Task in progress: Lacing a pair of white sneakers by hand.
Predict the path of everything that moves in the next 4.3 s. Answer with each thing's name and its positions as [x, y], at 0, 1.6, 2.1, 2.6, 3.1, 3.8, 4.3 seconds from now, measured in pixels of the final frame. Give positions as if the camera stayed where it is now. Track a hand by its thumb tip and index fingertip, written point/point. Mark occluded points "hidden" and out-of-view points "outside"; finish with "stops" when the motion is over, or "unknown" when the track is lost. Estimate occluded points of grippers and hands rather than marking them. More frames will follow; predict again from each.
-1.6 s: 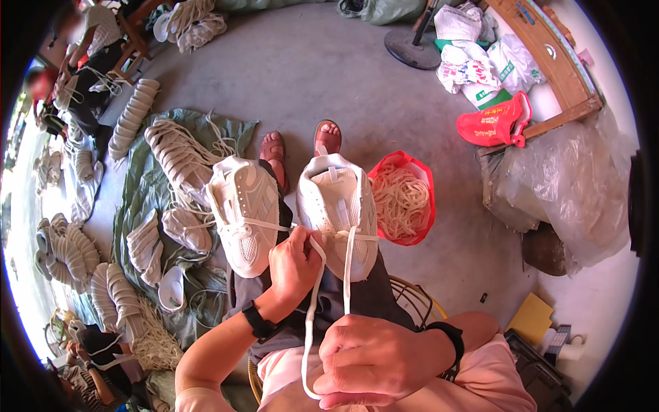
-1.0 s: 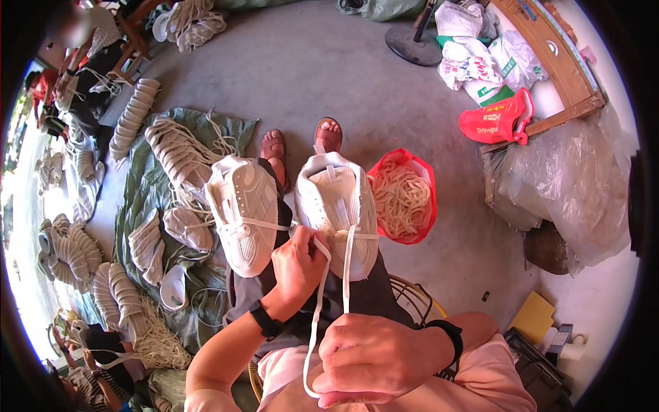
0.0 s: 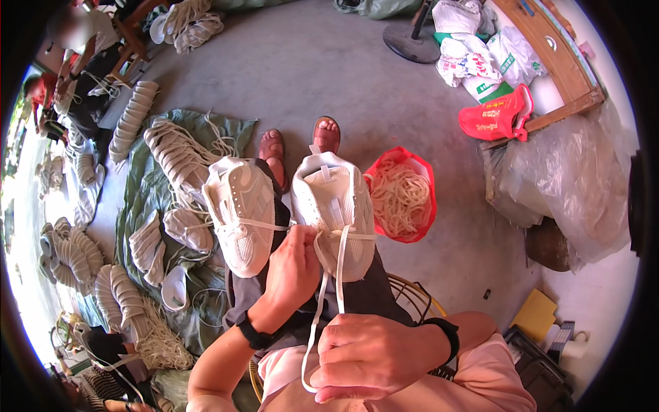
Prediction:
white sneaker: [334, 214] [327, 209] [329, 210] [336, 217] [335, 224] [339, 236] [343, 245]
white flat shoelace: [320, 299] [326, 228] [328, 228] [333, 238] [333, 243] hidden hidden
left hand: [315, 239]/[313, 234] [318, 227]/[314, 226] [317, 229]/[328, 201] [327, 240]/[333, 222] [325, 232]/[316, 228] [332, 244]/[324, 234] [335, 249]/[327, 241]
right hand: [321, 397]/[319, 378] [345, 213]/[368, 173] [347, 214]/[368, 175] [351, 221]/[371, 182] unknown

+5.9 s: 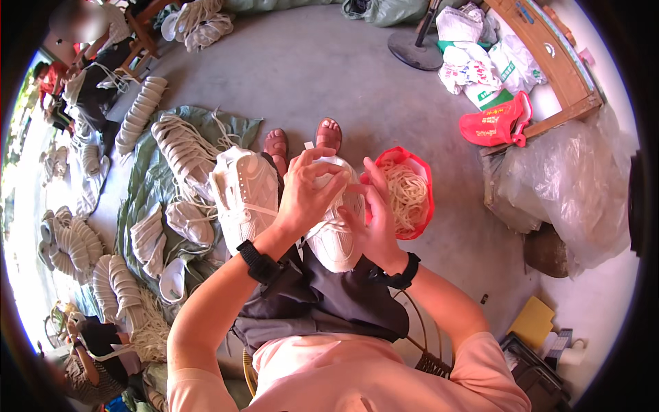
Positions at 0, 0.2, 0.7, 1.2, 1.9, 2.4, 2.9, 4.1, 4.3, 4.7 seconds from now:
white sneaker: [332, 214] [329, 209] [322, 203] [317, 202] [328, 200] [326, 201] stops
white flat shoelace: [335, 228] [333, 224] [361, 178] [419, 194] [342, 205] [341, 206] [352, 182] [344, 182] [345, 184] [353, 183]
left hand: [346, 176]/[344, 169] [346, 175]/[347, 159] [335, 172]/[335, 157] [332, 175]/[335, 157] [321, 210]/[318, 204] [319, 207]/[316, 202] [317, 209]/[314, 206] [328, 212]/[323, 203] [329, 211]/[325, 203] [328, 214]/[323, 208]
right hand: [345, 208]/[353, 179] [340, 198]/[345, 188] [399, 148]/[391, 144] [525, 146]/[522, 148] [355, 206]/[358, 198] [354, 207]/[360, 203] [388, 158]/[388, 171] [372, 171]/[372, 178] [373, 171]/[372, 178] [386, 162]/[385, 174]

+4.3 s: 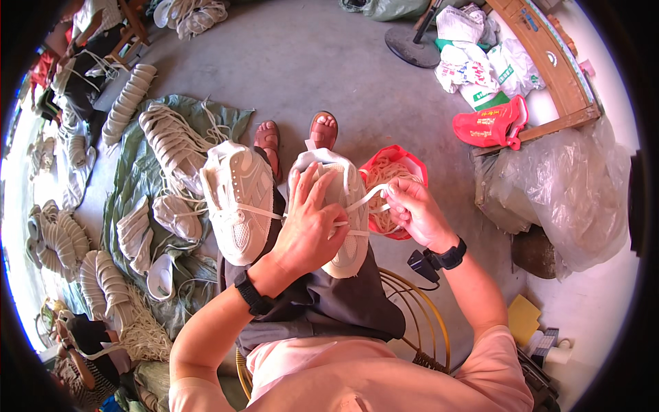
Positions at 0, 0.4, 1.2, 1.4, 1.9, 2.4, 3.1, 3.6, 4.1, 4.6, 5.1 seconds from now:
white flat shoelace: [362, 200] [371, 198] [367, 190] [368, 189] [368, 183] [369, 178] [374, 176] [367, 224] [348, 272] [342, 278] [349, 213]
left hand: [344, 228]/[339, 219] [344, 233]/[338, 226] [339, 224]/[344, 181] [338, 225]/[347, 170] [341, 217]/[345, 167] [350, 215]/[348, 163] [352, 217]/[354, 165] [353, 208]/[355, 179] [333, 279]/[323, 279] [319, 285]/[315, 279] [330, 273]/[327, 261]
right hand: [394, 187]/[393, 195] [407, 177]/[406, 190] [418, 157]/[418, 169] [416, 158]/[410, 169] [415, 144]/[409, 158] [413, 139]/[410, 153] [417, 128]/[422, 147] [402, 242]/[386, 245] [374, 227]/[379, 218] [359, 230]/[366, 230] [360, 212]/[364, 206]

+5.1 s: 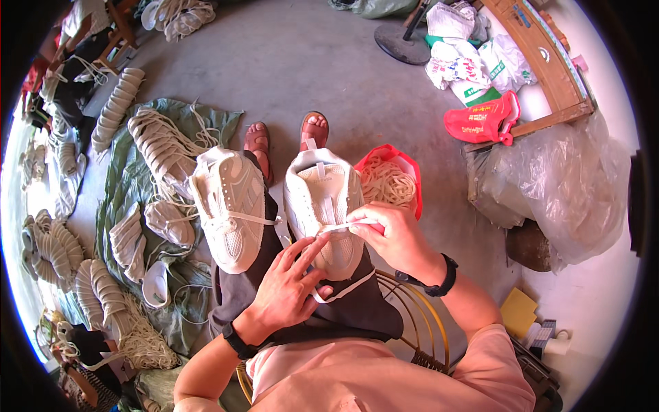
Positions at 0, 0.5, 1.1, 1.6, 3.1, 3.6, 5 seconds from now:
white sneaker: [325, 212] [325, 212] [325, 212] [325, 212] [327, 212] [332, 211] [354, 213]
white flat shoelace: [345, 226] [340, 218] [302, 244] [284, 242] [371, 204] [402, 199] [448, 206]
left hand: [327, 287]/[325, 275] [328, 284]/[319, 272] [271, 314]/[269, 309] [213, 302]/[208, 296] [337, 221]/[339, 170] [342, 217]/[348, 169] [365, 219]/[374, 175]
right hand: [357, 225]/[361, 219] [357, 203]/[371, 206] [373, 198]/[377, 196] [374, 197]/[371, 195] [419, 188]/[415, 182] [471, 178]/[470, 176] [547, 194]/[547, 188]

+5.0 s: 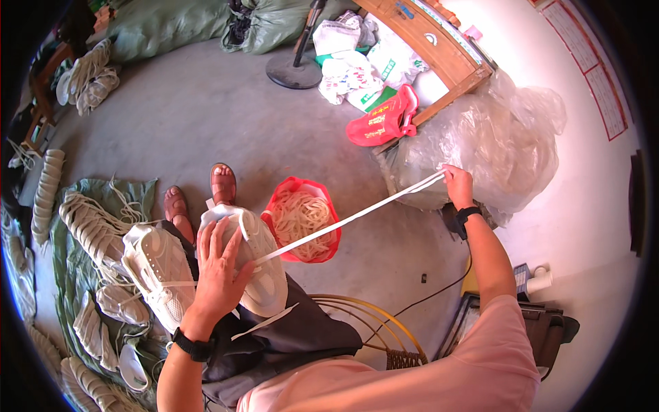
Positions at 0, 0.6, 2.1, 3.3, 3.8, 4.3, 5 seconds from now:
white sneaker: [247, 261] [262, 260] stops
white flat shoelace: [348, 219] [372, 220] [351, 218] [397, 285] [329, 272] [358, 287] [356, 283]
left hand: [249, 266]/[242, 227] [266, 266]/[259, 219] [309, 293]/[306, 287] [442, 319]/[398, 317] [358, 355]/[337, 363] [336, 280]/[322, 276] [336, 262]/[336, 266]
right hand: [447, 170]/[445, 164] [489, 169]/[489, 167] [435, 153]/[430, 146] [286, 262]/[284, 257] [343, 243]/[340, 236] [365, 257]/[360, 248] [365, 260]/[360, 253]

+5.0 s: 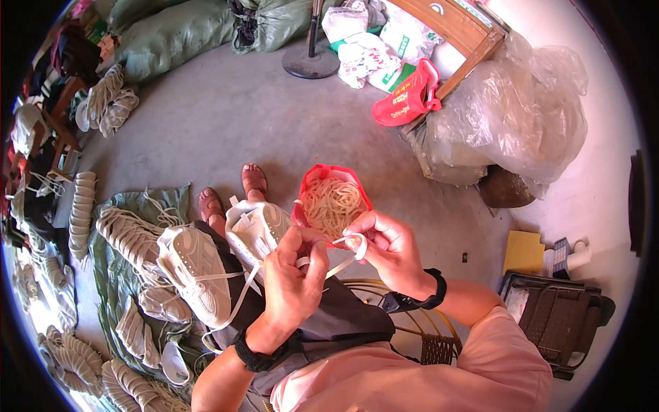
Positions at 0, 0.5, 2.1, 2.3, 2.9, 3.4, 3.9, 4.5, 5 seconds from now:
white flat shoelace: [345, 263] [334, 276] [326, 268] [324, 268] [322, 268] [319, 267] [317, 262] [300, 265] [293, 263]
left hand: [322, 241]/[324, 246] [300, 226]/[313, 229] [305, 242]/[315, 234] [308, 247]/[314, 235] [310, 249]/[318, 234] [309, 249]/[319, 235] [303, 250]/[312, 236] [287, 267]/[292, 214] [291, 273]/[285, 212]
right hand: [354, 239]/[350, 232] [355, 238]/[350, 229] [340, 233]/[337, 227] [337, 234]/[335, 229] [333, 239]/[333, 237] [331, 230]/[330, 227] [328, 226]/[325, 220] [311, 243]/[301, 238] [301, 249]/[296, 243]

